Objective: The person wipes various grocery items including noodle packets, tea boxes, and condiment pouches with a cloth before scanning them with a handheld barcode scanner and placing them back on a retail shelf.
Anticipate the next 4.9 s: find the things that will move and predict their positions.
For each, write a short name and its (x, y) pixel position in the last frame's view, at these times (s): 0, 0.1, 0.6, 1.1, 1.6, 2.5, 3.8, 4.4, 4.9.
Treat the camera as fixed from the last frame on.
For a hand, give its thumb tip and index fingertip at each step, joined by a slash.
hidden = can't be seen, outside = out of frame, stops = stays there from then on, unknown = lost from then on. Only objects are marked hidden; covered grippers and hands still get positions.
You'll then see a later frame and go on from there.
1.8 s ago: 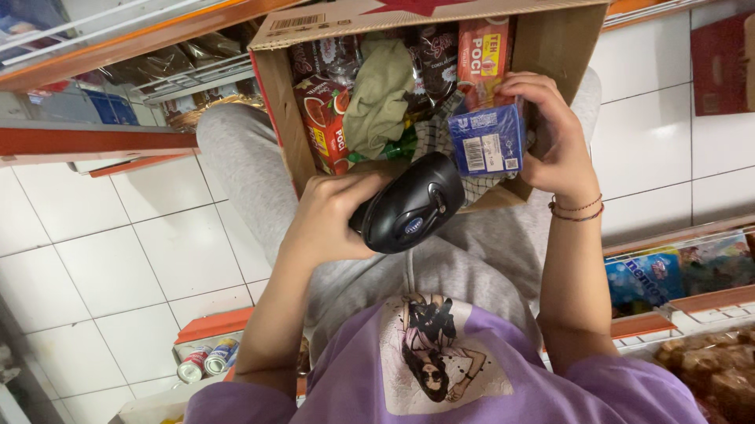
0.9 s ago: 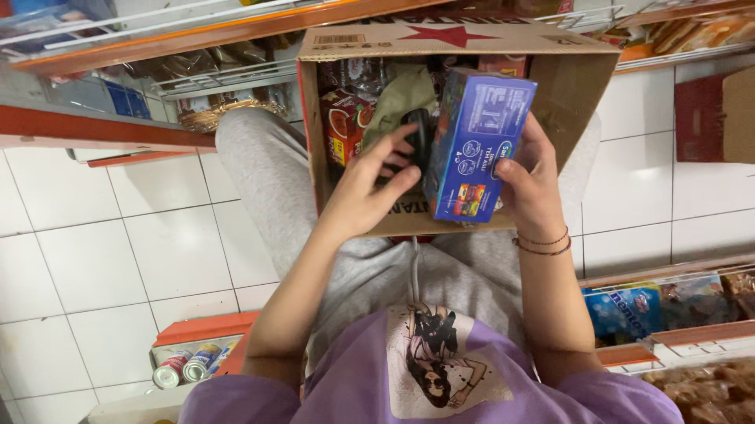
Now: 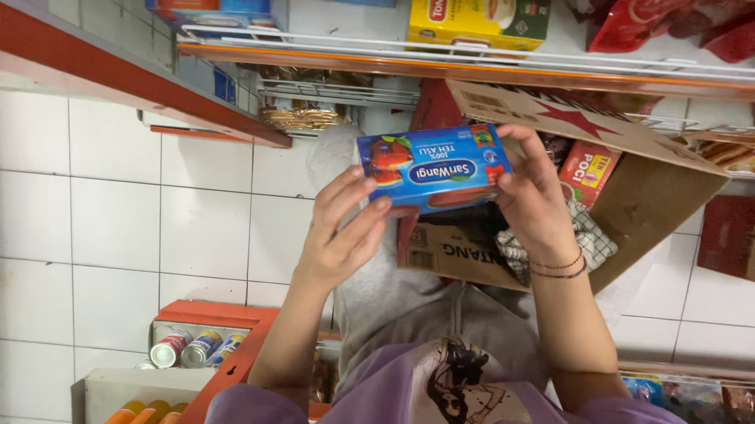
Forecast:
blue SariWangi tea box: (434, 168) (427, 163) (362, 191) (334, 129) (345, 43) (326, 15) (334, 6) stops
left hand: (385, 210)/(389, 195) (372, 221)/(356, 180) (311, 177)/(292, 130) (297, 175)/(287, 127) (212, 58)/(191, 12) (238, 43)/(223, 6) (259, 80)/(226, 22) (260, 69)/(239, 20) (361, 86)/(361, 40)
right hand: (499, 177)/(499, 135) (481, 180)/(492, 132) (381, 218)/(393, 141) (356, 158)/(373, 54) (338, 65)/(323, 34) (331, 31)/(319, 3) (261, 78)/(234, 9) (288, 85)/(273, 5) (521, 59)/(551, 18)

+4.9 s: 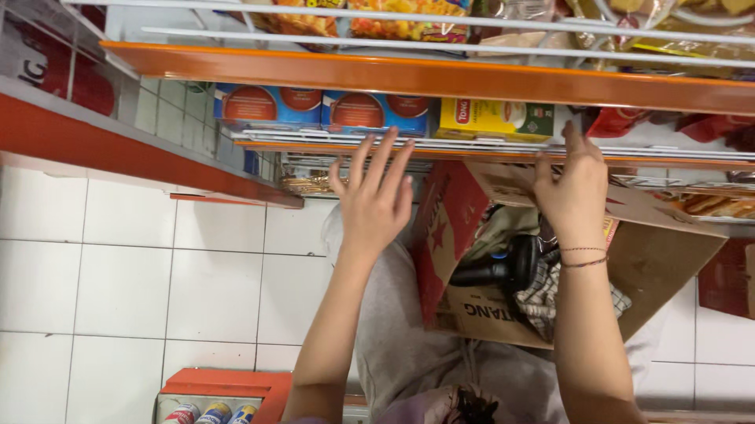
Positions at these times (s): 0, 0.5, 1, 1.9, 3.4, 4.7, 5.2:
yellow and green Tong Tji tea box: (495, 119) (493, 114) (493, 116) (506, 126) (533, 172) (484, 111) (465, 112)
left hand: (404, 178)/(408, 143) (447, 162)/(453, 120) (451, 150)/(456, 122) (480, 162)/(466, 122) (470, 209)/(442, 124) (426, 144)/(423, 94) (441, 174)/(442, 162)
right hand: (543, 153)/(567, 122) (535, 155)/(548, 124) (549, 141)/(564, 109) (528, 158)/(567, 98) (560, 204)/(612, 149) (523, 121)/(538, 89) (550, 133)/(571, 113)

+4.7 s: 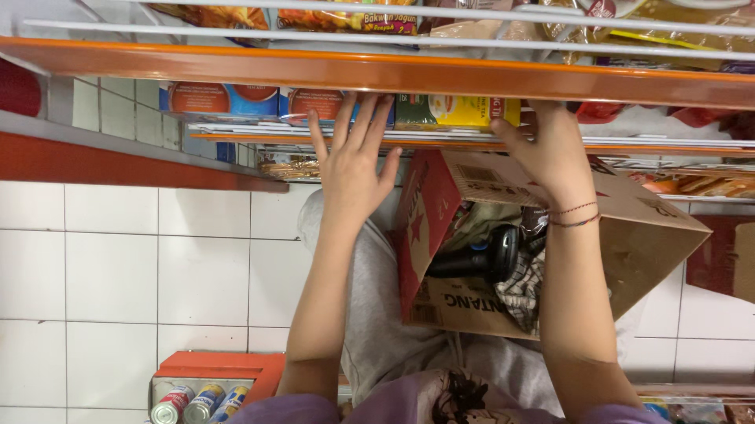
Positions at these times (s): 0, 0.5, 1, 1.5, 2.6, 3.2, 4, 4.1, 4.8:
yellow and green Tong Tji tea box: (458, 112) (432, 114) stops
red Teh Poci tea box: hidden hidden hidden (448, 224) (467, 283) (394, 256) (200, 115) (201, 112) (184, 103)
left hand: (394, 150)/(386, 100) (406, 187)/(406, 174) (464, 255)/(464, 225) (471, 258)/(472, 233) (435, 319)/(407, 287) (353, 287)/(324, 265) (162, 173)/(103, 159) (161, 172)/(104, 159) (157, 153)/(83, 137)
right hand: (497, 124)/(512, 89) (523, 139)/(546, 117) (587, 286)/(590, 268) (558, 300)/(557, 281) (510, 291)/(532, 266) (440, 271)/(457, 238) (267, 164)/(254, 123) (273, 154)/(260, 119) (244, 172)/(222, 118)

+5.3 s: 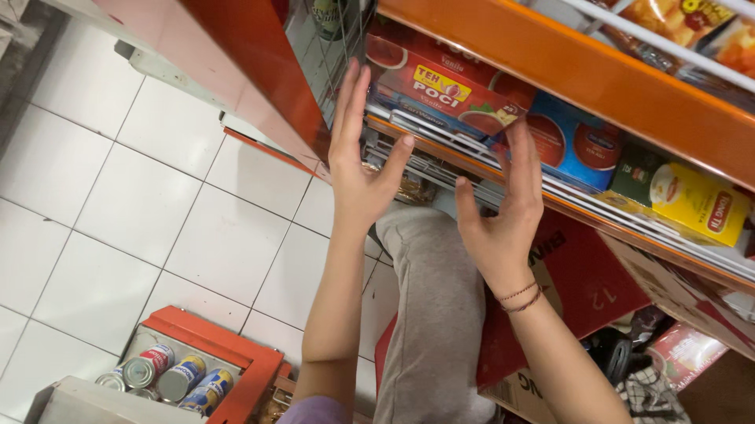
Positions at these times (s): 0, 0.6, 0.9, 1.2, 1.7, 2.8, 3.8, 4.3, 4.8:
red Teh Poci tea box: (446, 85) (418, 61) stops
red Teh Poci tea box: (684, 356) (684, 356) (684, 356) (684, 356) (702, 368) (696, 364) outside outside outside
olive green cloth: (597, 301) (597, 301) (597, 301) (597, 301) (597, 301) (597, 301) (597, 301) (601, 308) outside
left hand: (410, 134)/(366, 77) (523, 331)/(530, 294) outside/(692, 411) (686, 413)/(671, 381) (715, 413)/(669, 377) (703, 407)/(662, 368) (688, 390)/(679, 369) (588, 343)/(566, 322) outside
right hand: (464, 180)/(517, 119) (570, 337)/(605, 305) outside outside outside outside outside outside outside

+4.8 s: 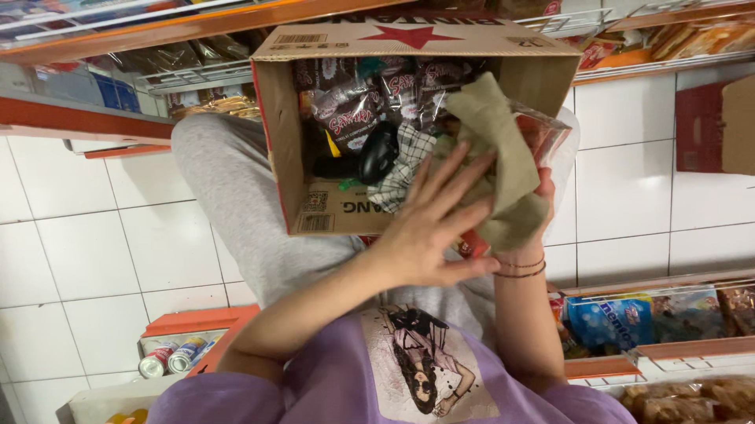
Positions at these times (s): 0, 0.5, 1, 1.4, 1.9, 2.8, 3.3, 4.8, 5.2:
red Teh Poci tea box: (527, 159) (515, 156) (486, 205) (573, 149) (477, 163) (464, 163) (542, 157) (607, 165) (545, 169)
olive green cloth: (495, 159) (481, 155) (479, 132) (431, 191) (438, 117) (428, 118) (405, 177) (416, 93) (416, 93)
white checkered cloth: (403, 163) (403, 163) (403, 163) (403, 163) (403, 163) (403, 163) (403, 163) (455, 173) (532, 151)
left hand: (489, 250)/(485, 198) (452, 215)/(471, 192) (480, 189)/(487, 161) (416, 230)/(414, 227) (449, 161)/(454, 148) (438, 178)/(436, 169) (404, 196)/(402, 185) (438, 190)/(464, 155) (501, 245)/(490, 133)
right hand: (549, 172)/(516, 139) (528, 167)/(496, 139) (511, 177)/(480, 152) (629, 148)/(587, 102) (494, 155)/(491, 124) (454, 184)/(460, 146) (605, 156)/(532, 120) (662, 176)/(620, 129) (565, 171)/(544, 137)

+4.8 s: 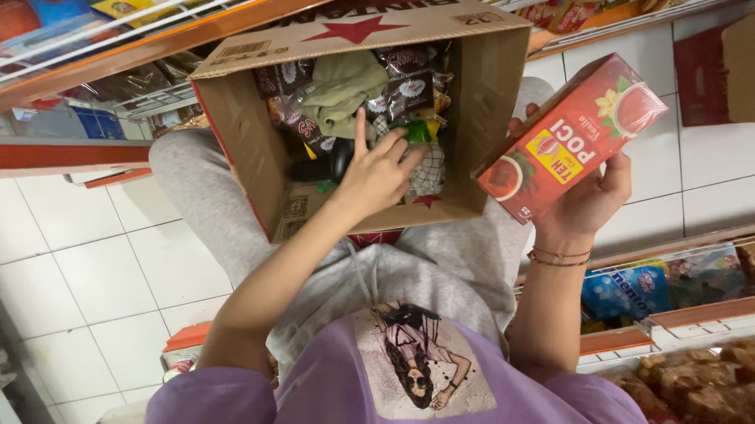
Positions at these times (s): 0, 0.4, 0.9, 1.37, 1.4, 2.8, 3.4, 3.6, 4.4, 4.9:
red Teh Poci tea box: (570, 138) (509, 150) (498, 123) (496, 126) (497, 126) (439, 195) (538, 119) (498, 153) (551, 118) (485, 140)
white checkered cloth: (419, 165) (462, 141) (445, 212) (449, 213) (446, 210) (396, 107) (462, 210) (447, 164) (420, 180) (396, 184)
left hand: (408, 184)/(427, 146) (455, 239)/(423, 126) (432, 274)/(448, 225) (446, 264)/(450, 216) (444, 265)/(446, 214) (423, 155)/(393, 79) (442, 238)/(460, 196) (430, 194)/(434, 144) (424, 213)/(417, 164) (331, 187)/(328, 144)
right hand: (621, 145)/(576, 100) (522, 151)/(501, 118) (528, 141)/(492, 114) (540, 133)/(497, 104) (546, 133)/(506, 101) (484, 148)/(439, 136) (569, 117)/(541, 87) (497, 150)/(486, 118) (630, 125)/(585, 75) (499, 138)/(441, 130)

